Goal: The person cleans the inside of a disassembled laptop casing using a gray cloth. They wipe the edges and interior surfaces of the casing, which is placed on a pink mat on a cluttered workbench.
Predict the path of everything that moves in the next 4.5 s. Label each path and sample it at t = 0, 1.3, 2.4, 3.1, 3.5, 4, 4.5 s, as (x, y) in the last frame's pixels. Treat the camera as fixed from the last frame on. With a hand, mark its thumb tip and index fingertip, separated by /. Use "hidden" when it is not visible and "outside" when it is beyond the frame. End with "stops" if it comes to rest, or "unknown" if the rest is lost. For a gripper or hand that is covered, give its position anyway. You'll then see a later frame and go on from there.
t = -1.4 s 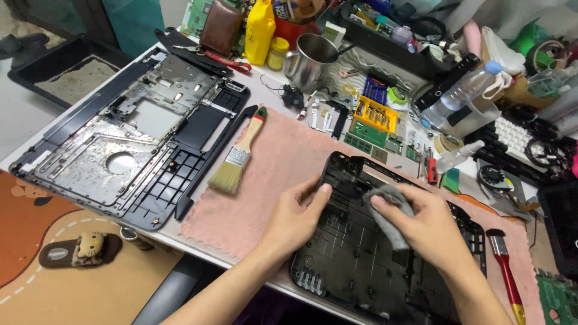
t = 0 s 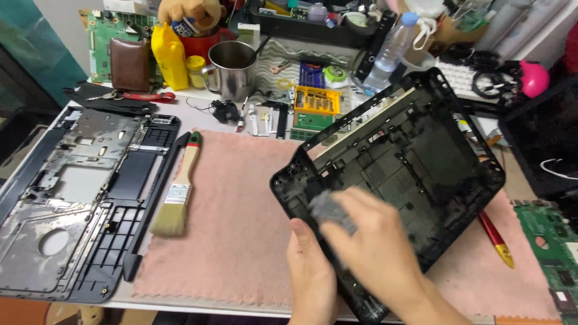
black laptop bottom casing: (393, 185) (377, 185) (382, 186) (393, 211) (393, 215) (378, 230) (361, 241)
gray cleaning cloth: (331, 209) (334, 225) (342, 233) (357, 221) (331, 231) (384, 222) (346, 223)
left hand: (294, 224)/(332, 209) (304, 230)/(339, 210) (307, 231)/(341, 213) (307, 214)/(346, 216) (304, 209)/(339, 216) (270, 186)/(307, 200) (293, 214)/(265, 178)
right hand: (329, 219)/(326, 208) (342, 229)/(333, 213) (350, 235)/(347, 216) (373, 222)/(354, 211) (356, 224)/(336, 213) (363, 225)/(362, 216) (327, 234)/(333, 202)

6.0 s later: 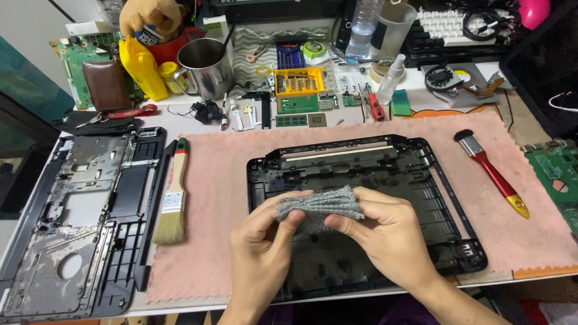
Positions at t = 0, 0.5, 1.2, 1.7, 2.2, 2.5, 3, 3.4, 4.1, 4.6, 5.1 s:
gray cleaning cloth: (320, 204) (316, 204) (309, 231) (305, 221) (305, 233) (303, 231) (306, 232) (319, 224) (306, 220) (313, 207) (306, 215)
left hand: (301, 209)/(311, 200) (294, 205)/(306, 207) (294, 215)/(296, 202) (293, 212)/(297, 215) (319, 218)/(312, 211) (312, 213)/(310, 209) (298, 214)/(294, 200) (313, 225)/(312, 233) (302, 209)/(317, 207) (311, 218)/(322, 190) (298, 208)/(307, 201)
right hand: (326, 220)/(321, 212) (333, 223)/(340, 183) (322, 225)/(337, 225) (329, 218)/(330, 216) (333, 224)/(334, 224) (333, 211)/(329, 217) (316, 207)/(313, 202) (315, 191)/(318, 198) (312, 254)/(296, 245) (321, 212)/(317, 200) (329, 214)/(324, 163)

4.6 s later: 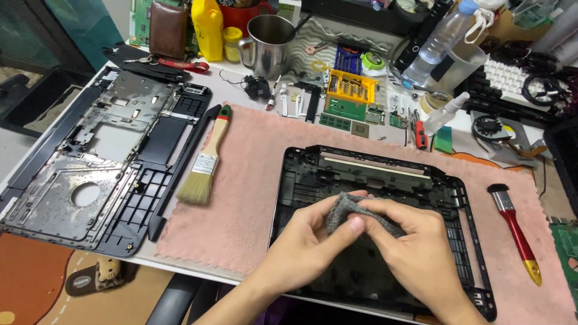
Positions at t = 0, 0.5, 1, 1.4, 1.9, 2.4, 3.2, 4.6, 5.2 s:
gray cleaning cloth: (354, 211) (348, 216) (361, 202) (309, 194) (295, 202) (297, 199) (322, 190) (307, 202) (312, 204)
left hand: (358, 221)/(369, 197) (343, 207)/(351, 204) (270, 165)/(272, 151) (274, 175)/(275, 151) stops
right hand: (359, 219)/(356, 206) (384, 223)/(376, 172) (338, 201)/(341, 203) (295, 202)/(304, 200) (300, 203)/(298, 200) (296, 200)/(302, 202) (307, 197)/(311, 187) (317, 214)/(308, 196) (312, 213)/(306, 197)

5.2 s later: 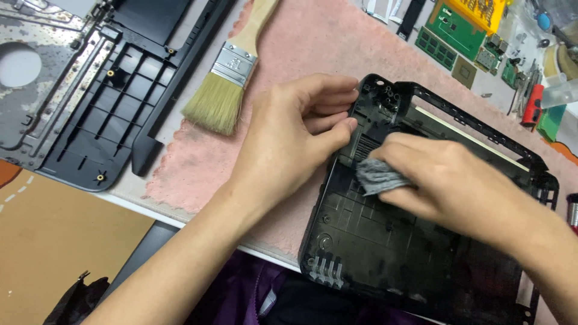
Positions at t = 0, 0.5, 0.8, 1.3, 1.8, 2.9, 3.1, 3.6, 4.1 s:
gray cleaning cloth: (381, 177) (382, 172) (383, 157) (364, 163) (365, 166) (385, 179) (385, 178) (393, 171) (473, 126)
right hand: (377, 188)/(375, 164) (379, 187)/(375, 161) (385, 172)/(382, 151) (371, 184)/(370, 160) (370, 184)/(371, 162) (394, 194)/(389, 176) (399, 198)/(390, 176) (391, 190)/(391, 178) (454, 132)/(460, 122)

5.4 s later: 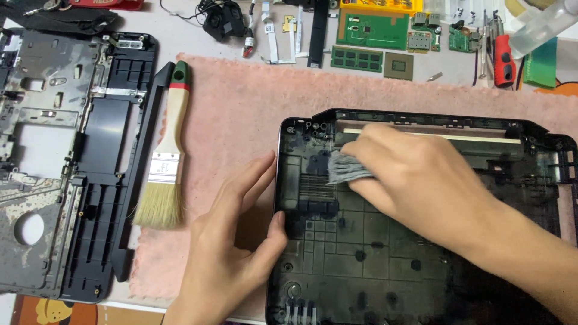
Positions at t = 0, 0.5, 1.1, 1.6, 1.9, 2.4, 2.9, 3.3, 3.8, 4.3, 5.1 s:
gray cleaning cloth: (348, 168) (339, 172) (391, 160) (346, 191) (342, 206) (341, 233) (337, 215) (339, 230) (340, 202) (335, 214) (336, 196)
left hand: (281, 217)/(270, 157) (277, 219)/(261, 157) (280, 241)/(256, 175) (306, 315)/(248, 166) outside/(254, 178) outside/(251, 182) outside/(250, 183) outside/(251, 181) outside/(245, 183) outside/(243, 183) outside/(241, 186)
right hand: (353, 188)/(350, 155) (350, 185)/(342, 163) (382, 168)/(380, 149) (346, 207)/(337, 186) (351, 220)/(338, 192) (343, 227)/(329, 217) (342, 221)/(329, 202) (342, 225)/(329, 215) (345, 218)/(330, 209) (339, 222)/(327, 206) (341, 214)/(330, 202)

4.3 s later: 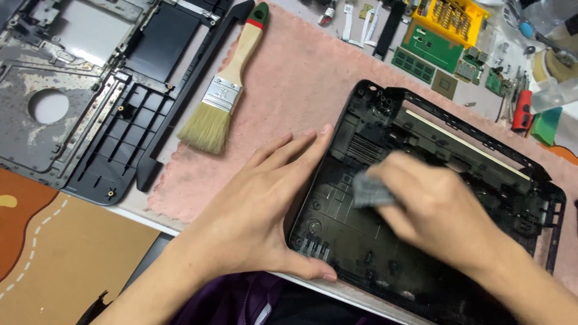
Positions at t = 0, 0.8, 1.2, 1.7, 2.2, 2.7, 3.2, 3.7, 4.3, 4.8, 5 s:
gray cleaning cloth: (371, 190) (376, 175) (370, 203) (371, 170) (365, 182) (361, 200) (356, 181) (355, 173) (365, 166) (363, 178) (361, 170)
right hand: (372, 199)/(368, 181) (376, 192)/(369, 179) (376, 205)/(366, 193) (369, 187)/(361, 173) (366, 194)/(356, 182) (363, 196)/(357, 182) (360, 183)/(357, 169) (357, 185)/(348, 173) (361, 183)/(349, 170) (357, 178)/(353, 170) (360, 172)/(354, 162)

